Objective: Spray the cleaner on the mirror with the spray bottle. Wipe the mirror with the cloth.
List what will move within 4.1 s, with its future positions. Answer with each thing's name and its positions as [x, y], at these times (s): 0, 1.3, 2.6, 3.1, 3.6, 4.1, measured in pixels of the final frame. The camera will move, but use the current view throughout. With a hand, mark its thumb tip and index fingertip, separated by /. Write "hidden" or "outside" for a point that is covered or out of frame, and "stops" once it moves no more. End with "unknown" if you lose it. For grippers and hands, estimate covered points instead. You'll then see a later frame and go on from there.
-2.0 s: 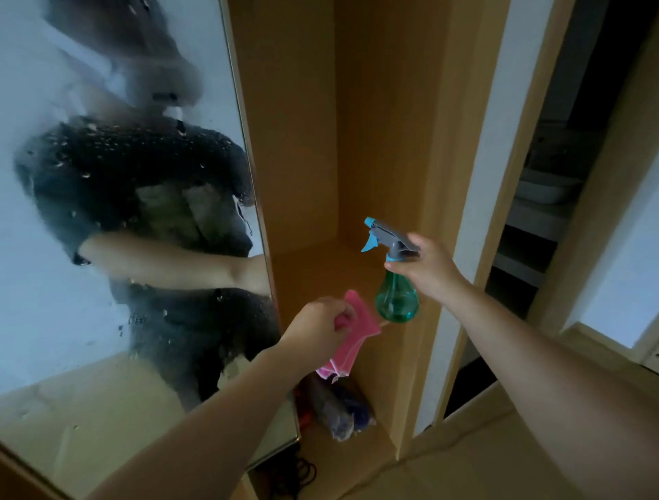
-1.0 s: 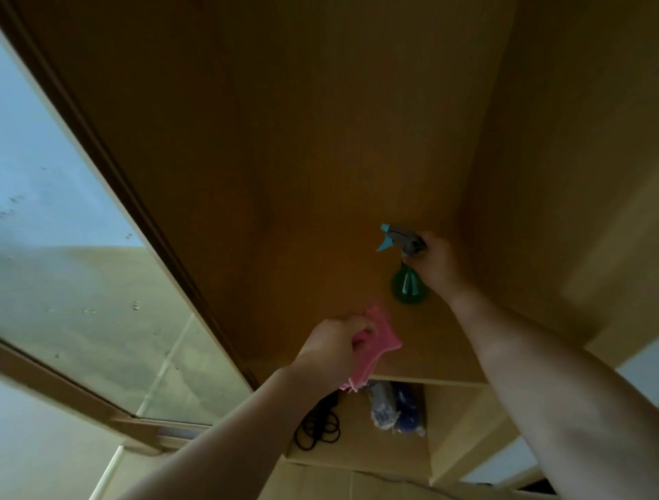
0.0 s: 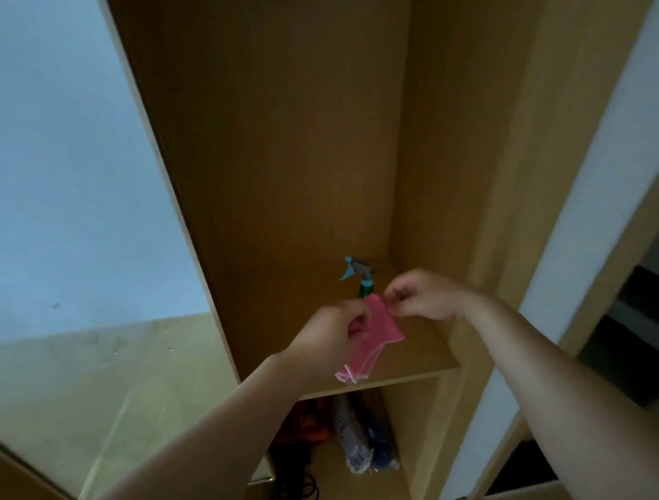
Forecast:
pink cloth: [371, 338] [50, 213] outside outside outside outside
left hand: [362, 332]/[371, 332] outside outside outside outside outside
right hand: [380, 316]/[378, 313] outside outside outside outside outside

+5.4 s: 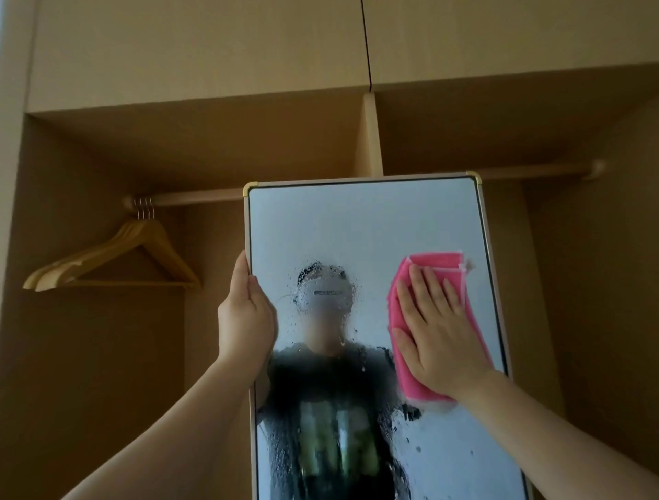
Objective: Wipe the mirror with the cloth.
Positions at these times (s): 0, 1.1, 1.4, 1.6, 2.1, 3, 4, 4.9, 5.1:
pink cloth: [437, 325] [416, 226] [411, 252] [408, 290] [399, 337] [366, 229] [345, 346] [324, 229] [325, 232]
left hand: [250, 278]/[247, 251] [247, 277]/[241, 250] [247, 277]/[242, 250] [248, 278]/[243, 250] [248, 278]/[242, 252] [248, 279]/[244, 251] [244, 317]/[251, 278] [244, 325]/[245, 284] [245, 325]/[244, 284]
right hand: [397, 324]/[403, 279] [382, 218]/[382, 181] [376, 246]/[377, 207] [366, 286]/[369, 244] [358, 335]/[353, 291] [329, 222]/[326, 187] [304, 347]/[300, 300] [285, 221]/[285, 182] [286, 224]/[294, 184]

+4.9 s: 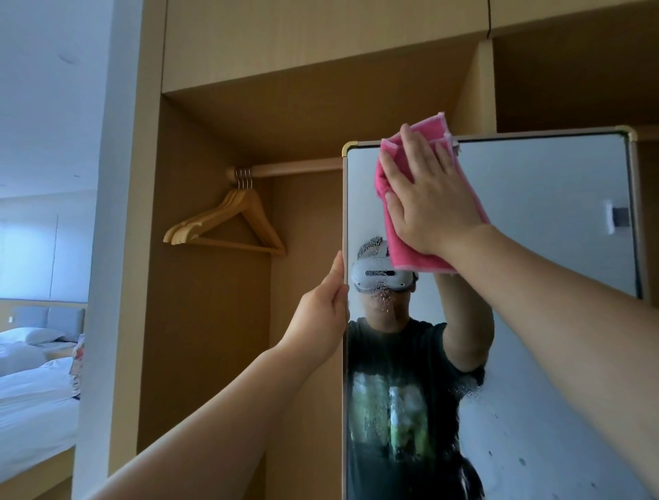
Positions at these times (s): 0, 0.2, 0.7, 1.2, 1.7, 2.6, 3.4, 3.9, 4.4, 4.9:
pink cloth: [426, 196] [426, 199] [409, 285] [407, 316] [390, 200] [395, 354] [394, 351] [393, 354] [391, 441] [395, 479]
left hand: [340, 287]/[342, 248] [341, 287]/[341, 248] [341, 287]/[339, 251] [346, 285]/[341, 249] [343, 287]/[342, 249] [338, 306]/[339, 269] [330, 459]/[348, 429] [337, 494]/[353, 444] outside/[354, 444] outside/[358, 441]
right hand: [386, 187]/[387, 146] [387, 189]/[396, 147] [368, 281]/[371, 233] [366, 311]/[362, 264] [355, 190]/[354, 151] [353, 347]/[358, 295] [351, 349]/[356, 298] [346, 350]/[354, 303] [345, 430]/[356, 381] [346, 476]/[356, 420]

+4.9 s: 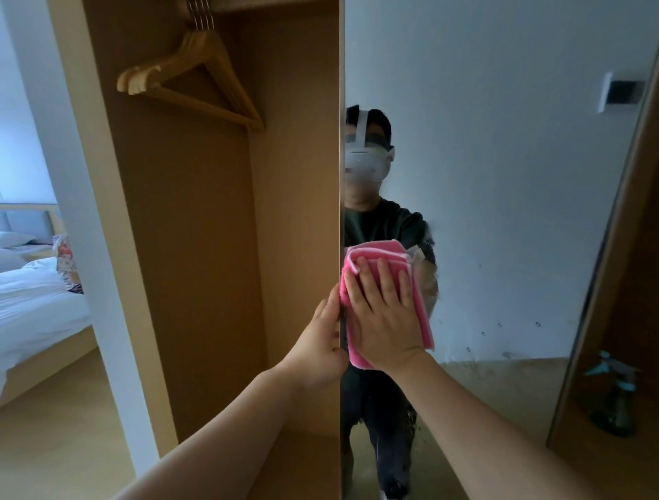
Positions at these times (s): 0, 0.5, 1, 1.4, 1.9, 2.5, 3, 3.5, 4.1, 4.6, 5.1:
pink cloth: [384, 304] [392, 290] [411, 244] [439, 220] [440, 311] [467, 263] [501, 216] [510, 318] [546, 288] [569, 248] [550, 329]
left hand: [355, 353]/[353, 279] [350, 353]/[348, 280] [343, 352]/[338, 284] [339, 349]/[339, 286] [337, 348]/[353, 290] [338, 345]/[358, 293] [338, 346]/[362, 297] [339, 348]/[370, 300] [342, 349]/[369, 300] [341, 352]/[362, 306] [343, 351]/[358, 299]
right hand: [342, 306]/[351, 264] [354, 295]/[349, 253] [373, 244]/[369, 199] [400, 218]/[402, 171] [406, 316]/[400, 274] [430, 263]/[426, 219] [467, 209]/[474, 164] [476, 317]/[483, 276] [511, 279]/[522, 234] [532, 238]/[554, 191] [513, 328]/[528, 286]

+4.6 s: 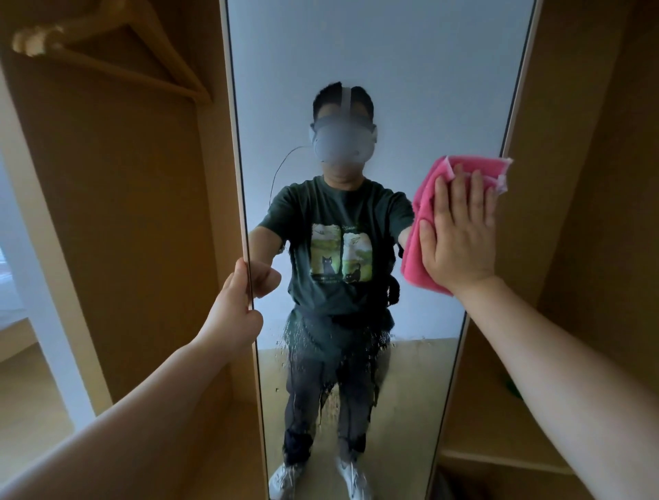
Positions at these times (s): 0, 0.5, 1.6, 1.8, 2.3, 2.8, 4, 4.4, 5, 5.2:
pink cloth: [453, 224] [439, 299] [434, 314] [435, 316] [426, 360] [419, 396] [392, 337] [368, 391] [359, 352] [355, 302]
left hand: [248, 319]/[269, 277] [248, 319]/[267, 271] [258, 391]/[273, 363] [261, 389]/[270, 385] [256, 396]/[267, 388] [259, 395]/[256, 367] [258, 402]/[258, 374] [258, 402]/[259, 374] [260, 401]/[264, 378] [260, 399]/[262, 371]
right hand: [423, 214]/[442, 169] [410, 299]/[423, 259] [409, 299]/[428, 266] [407, 307]/[426, 271] [403, 356]/[417, 322] [393, 385]/[405, 353] [360, 340]/[366, 300] [337, 390]/[336, 360] [327, 355]/[323, 319] [320, 302]/[319, 265]

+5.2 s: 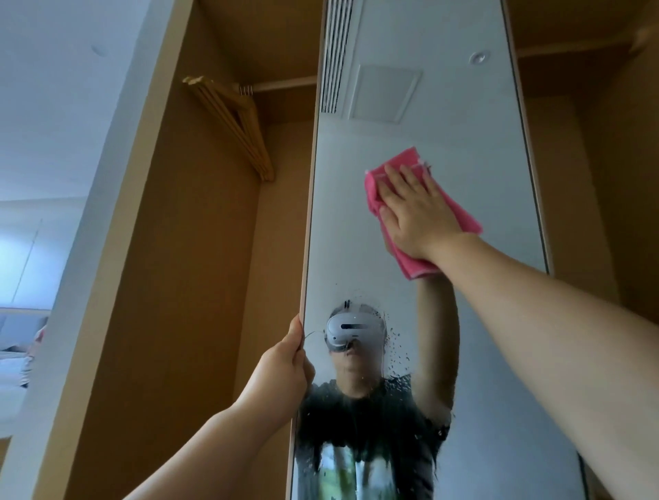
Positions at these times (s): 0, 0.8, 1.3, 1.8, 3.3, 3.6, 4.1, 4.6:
pink cloth: [416, 212] [399, 293] [390, 340] [365, 233] [350, 338] [348, 352] [338, 442] [341, 493]
left hand: [302, 348]/[307, 313] [298, 349]/[302, 310] [298, 349]/[303, 311] [305, 353]/[312, 316] [282, 449]/[306, 432] [274, 476]/[310, 454] [277, 483]/[307, 446] [278, 483]/[308, 453]
right hand: [381, 205]/[379, 177] [361, 292]/[358, 259] [351, 339]/[340, 301] [330, 222]/[328, 191] [314, 341]/[307, 299] [308, 355]/[308, 311] [294, 437]/[305, 381] [294, 494]/[303, 430]

